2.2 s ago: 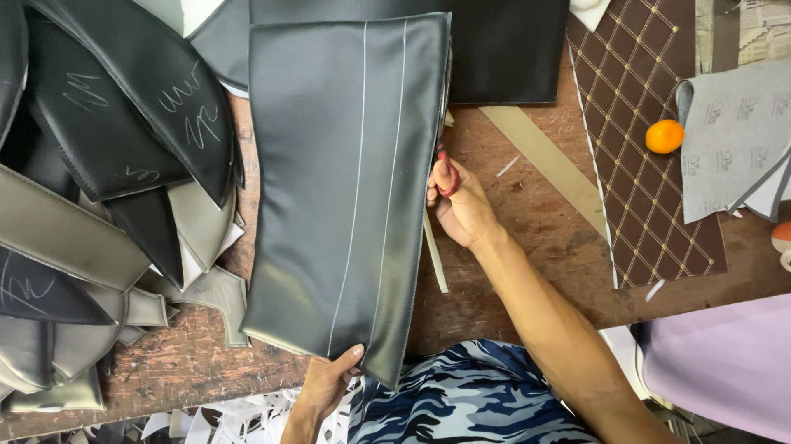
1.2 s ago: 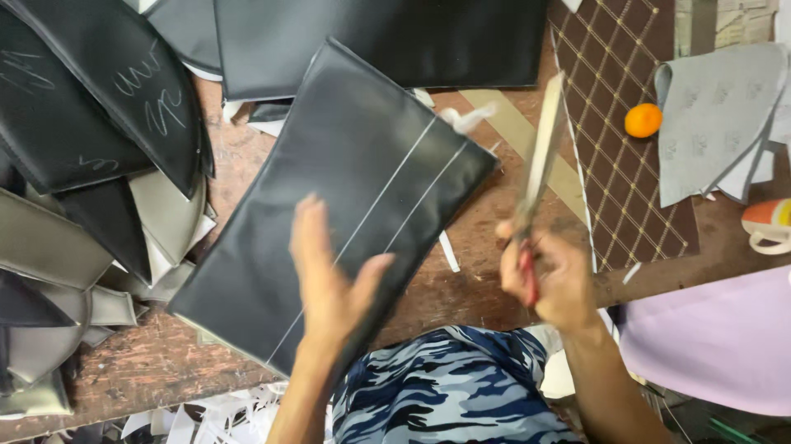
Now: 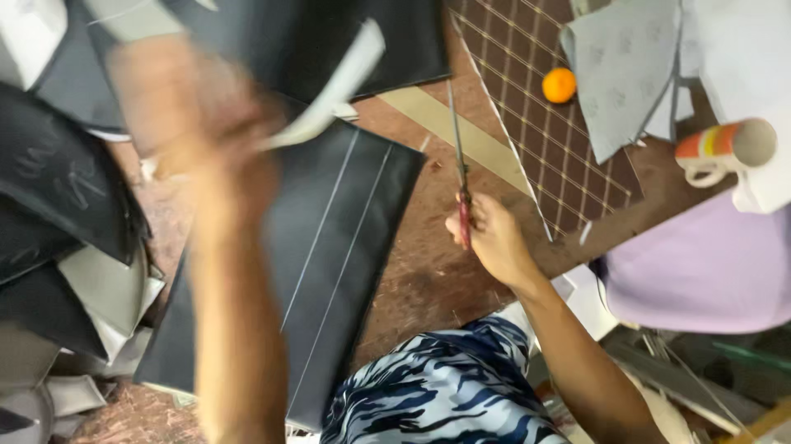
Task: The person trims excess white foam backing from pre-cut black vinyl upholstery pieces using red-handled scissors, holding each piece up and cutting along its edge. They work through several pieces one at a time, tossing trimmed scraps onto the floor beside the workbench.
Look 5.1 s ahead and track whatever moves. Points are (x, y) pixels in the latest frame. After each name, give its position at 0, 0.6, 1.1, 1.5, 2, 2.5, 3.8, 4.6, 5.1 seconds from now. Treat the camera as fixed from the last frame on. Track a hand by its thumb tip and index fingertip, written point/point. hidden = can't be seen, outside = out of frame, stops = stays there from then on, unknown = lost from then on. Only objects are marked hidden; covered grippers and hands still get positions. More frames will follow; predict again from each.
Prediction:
red-handled scissors: (461, 173) (374, 110) (400, 180) (535, 100) (532, 83) (519, 131) (394, 189) (399, 242) (406, 245)
black vinyl panel with two stitched lines: (303, 259) (264, 263) (254, 297) (216, 271) outside hidden outside stops
crescent-shaped black vinyl piece: hidden hidden hidden hidden hidden hidden (287, 139) (205, 85) (229, 95)
white foam trimmings: (328, 99) outside hidden hidden hidden hidden hidden hidden hidden
left hand: (153, 83)/(182, 74) (136, 414)/(115, 414) (291, 246)/(198, 209) (201, 249)/(203, 225) outside unknown
right hand: (451, 225)/(454, 208) (381, 150)/(389, 120) (412, 255)/(398, 200) (509, 174)/(521, 126) (512, 150)/(516, 123) (505, 200)/(501, 162) (395, 238)/(391, 217) (427, 297)/(398, 260) (430, 310)/(406, 270)

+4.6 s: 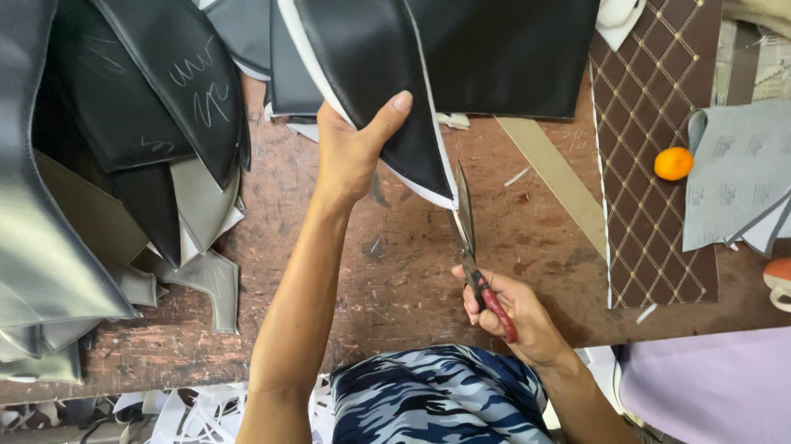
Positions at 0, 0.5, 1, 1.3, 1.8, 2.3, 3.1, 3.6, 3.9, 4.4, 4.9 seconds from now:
red-handled scissors: (470, 257) (472, 262) (474, 262) (471, 266) (473, 274) (475, 285) (472, 278) (474, 274) (480, 256) (471, 254) (490, 247)
crescent-shaped black vinyl piece: (368, 55) (385, 71) (402, 88) (404, 99) (412, 118) (414, 139) (428, 171) (436, 194) (444, 207) (440, 170) (454, 194)
left hand: (404, 100)/(396, 79) (417, 110)/(415, 92) (433, 144)/(427, 121) (434, 149)/(430, 128) (437, 174)/(435, 153) (434, 199)/(431, 176) (429, 200)/(415, 166) (438, 218)/(428, 184) (444, 236)/(434, 198) (425, 179)/(427, 134) (460, 192)/(441, 141)
right hand: (484, 319)/(457, 273) (478, 331)/(461, 285) (492, 324)/(458, 283) (485, 324)/(456, 285) (487, 317)/(454, 284) (478, 307)/(450, 286) (480, 303)/(466, 300) (473, 291)/(458, 287) (487, 278)/(465, 275) (471, 305)/(459, 280) (498, 301)/(464, 275)

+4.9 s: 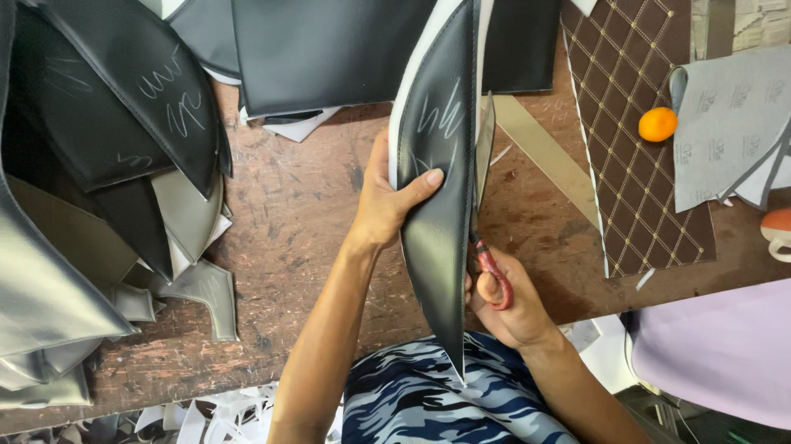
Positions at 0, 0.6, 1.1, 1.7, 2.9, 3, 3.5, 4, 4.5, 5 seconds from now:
red-handled scissors: (477, 228) (486, 213) (487, 189) (497, 156) (561, 138) (558, 154) (478, 250) stops
crescent-shaped black vinyl piece: (436, 179) (447, 187) (444, 201) (442, 203) (396, 197) (395, 202) (271, 85) (314, 106) (304, 109) (310, 101)
left hand: (442, 176)/(418, 126) (446, 195)/(430, 143) (441, 205)/(431, 153) (439, 209)/(431, 151) (441, 265)/(479, 236) (419, 248)/(459, 209) (361, 113)/(330, 44) (388, 134)/(354, 61) (390, 134)/(349, 62) (391, 136)/(359, 61)
right hand: (489, 280)/(455, 259) (477, 260)/(455, 238) (476, 234)/(458, 211) (486, 216)/(465, 198) (505, 203)/(504, 180) (503, 223)/(501, 197) (519, 325)/(461, 270) (487, 303)/(459, 267) (491, 319)/(459, 267) (507, 331)/(469, 280)

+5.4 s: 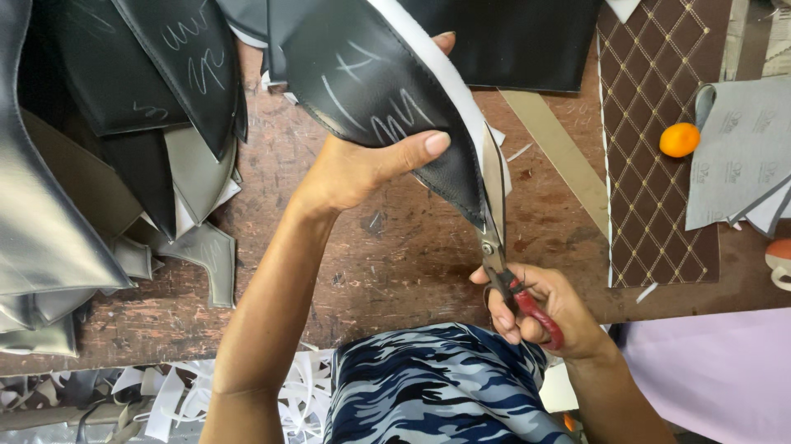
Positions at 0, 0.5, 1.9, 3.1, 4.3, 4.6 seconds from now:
red-handled scissors: (494, 250) (494, 258) (490, 248) (480, 229) (496, 211) (502, 202)
crescent-shaped black vinyl piece: (377, 80) (397, 106) (418, 104) (431, 121) (454, 136) (452, 155)
left hand: (447, 147)/(433, 54) (455, 185)/(463, 85) (446, 176)/(448, 153) (440, 173)/(430, 102) (450, 191)/(450, 111) (437, 210)/(444, 128)
right hand: (532, 332)/(477, 280) (544, 339)/(481, 291) (525, 323)/(468, 279) (506, 297)/(468, 269) (521, 294)/(472, 256) (532, 293)/(472, 244)

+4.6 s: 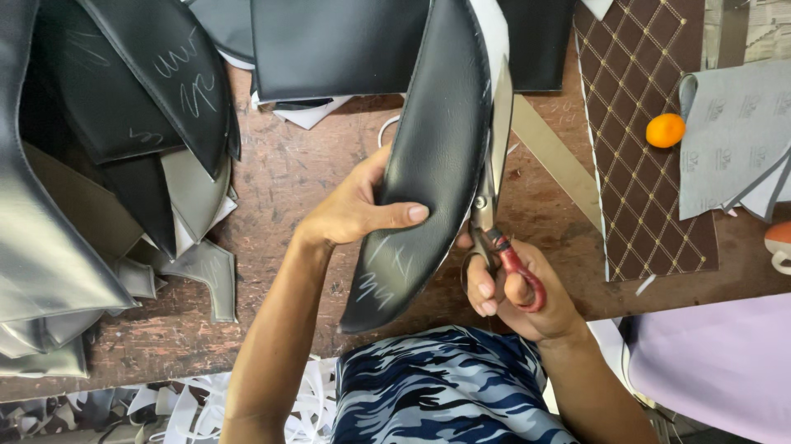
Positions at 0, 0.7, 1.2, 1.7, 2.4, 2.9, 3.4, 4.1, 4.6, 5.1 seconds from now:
red-handled scissors: (487, 203) (473, 212) (474, 218) (488, 215) (491, 201) (504, 191) (556, 199) (624, 77) outside (516, 137)
crescent-shaped black vinyl piece: (435, 160) (424, 171) (420, 181) (423, 208) (421, 220) (180, 226) hidden hidden hidden hidden
black vinyl panel with two stitched lines and foam edge: (377, 37) (377, 37) (377, 37) (377, 37) (377, 37) (377, 37) (377, 37) (377, 37) outside (347, 67)
thin white foam strip: (386, 126) (386, 126) (386, 126) (386, 126) (386, 126) (386, 126) (386, 126) (415, 142) (240, 291) (240, 291)
curved white foam strip with wide end: hidden (442, 224) (440, 227) (443, 251) (435, 287) (435, 287) (435, 287) (436, 284) (363, 340) (363, 340)
left hand: (423, 215)/(427, 135) (442, 163)/(408, 64) (438, 180)/(420, 80) (440, 204)/(441, 111) (431, 223)/(442, 133) (208, 231)/(128, 127) unknown
right hand: (520, 290)/(462, 246) (502, 294)/(453, 252) (503, 293)/(460, 252) (515, 289)/(471, 249) (516, 280)/(471, 240) (508, 261)/(488, 233) (548, 253)/(533, 231) (581, 94)/(582, 99) (549, 21)/(557, 32) (469, 215)/(489, 180)

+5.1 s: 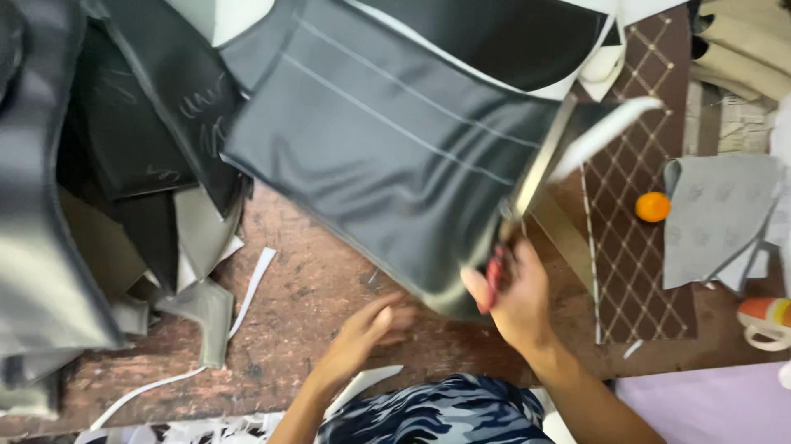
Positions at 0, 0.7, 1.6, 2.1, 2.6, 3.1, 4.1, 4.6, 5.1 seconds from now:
red-handled scissors: (522, 203) (544, 314) (520, 303) (524, 308) (535, 306) (538, 373) (602, 359) (593, 342) (598, 333)
black vinyl panel with two stitched lines and foam edge: (395, 154) (422, 116) (399, 147) (397, 141) (447, 179) (438, 231) hidden hidden (451, 184)
left hand: (383, 317)/(395, 303) (392, 156)/(399, 149) (372, 194)/(387, 187) (365, 194)/(382, 186) (452, 288)/(471, 298) (532, 46)/(524, 24) unknown
right hand: (473, 272)/(493, 240) (566, 373)/(512, 323) (563, 357)/(490, 335) (574, 376)/(495, 348) (514, 367)/(518, 320) (531, 408)/(558, 355) (598, 419)/(574, 342) (579, 400)/(566, 341) (585, 399)/(574, 347)

